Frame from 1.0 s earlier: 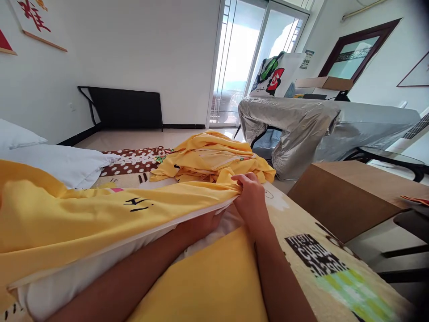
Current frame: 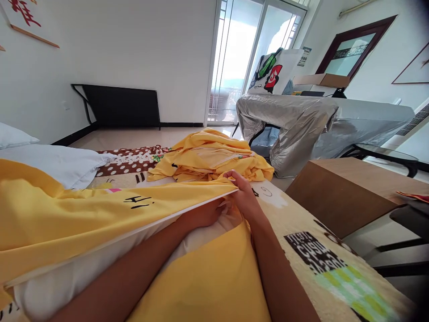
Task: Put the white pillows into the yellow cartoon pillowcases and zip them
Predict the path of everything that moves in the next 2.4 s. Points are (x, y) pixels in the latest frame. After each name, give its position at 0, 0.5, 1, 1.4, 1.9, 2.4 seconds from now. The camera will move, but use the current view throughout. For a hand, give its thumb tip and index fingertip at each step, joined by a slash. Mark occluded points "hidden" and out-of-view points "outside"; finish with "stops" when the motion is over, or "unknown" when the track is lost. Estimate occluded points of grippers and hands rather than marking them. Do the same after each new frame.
left hand: (227, 204)/(229, 203) (229, 206)/(235, 197) (229, 204)/(234, 193) (229, 204)/(234, 196) (230, 208)/(235, 203) (231, 206)/(239, 197)
right hand: (225, 190)/(225, 182) (226, 194)/(224, 186) (232, 194)/(224, 188) (229, 194)/(222, 184) (226, 196)/(221, 188) (233, 197)/(223, 191)

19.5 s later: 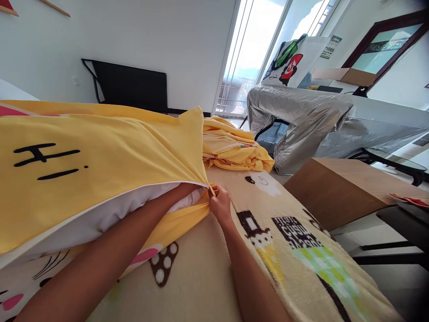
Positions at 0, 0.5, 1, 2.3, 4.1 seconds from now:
yellow cartoon pillowcase: (97, 174) (98, 174) (97, 175) (98, 174) (82, 175)
white pillow: hidden (106, 211) (105, 211) hidden (93, 215)
right hand: (209, 192)/(207, 191) (210, 192)/(207, 190) (210, 192)/(206, 190) (211, 194)/(207, 191) (214, 199)/(208, 194)

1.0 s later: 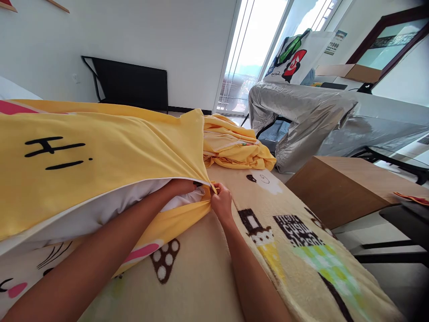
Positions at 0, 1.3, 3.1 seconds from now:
yellow cartoon pillowcase: (99, 172) (100, 171) (84, 172)
white pillow: (107, 207) hidden (95, 212)
right hand: (211, 189)/(208, 188) (212, 191)/(208, 188) (216, 197)/(209, 191)

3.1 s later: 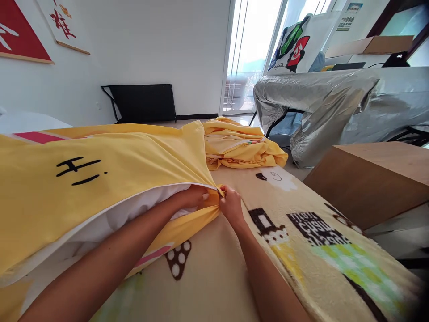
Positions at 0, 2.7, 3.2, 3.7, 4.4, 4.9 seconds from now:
yellow cartoon pillowcase: (107, 183) (113, 191) (117, 195) (110, 190) (101, 192) (157, 155)
white pillow: (117, 216) (133, 220) hidden hidden hidden hidden
left hand: (208, 198)/(210, 198) (223, 185)/(223, 183) unknown
right hand: (223, 198)/(216, 193) (217, 197)/(217, 200) (214, 195)/(214, 198) (213, 194)/(211, 197) (209, 199)/(207, 197) (165, 267)/(157, 263)

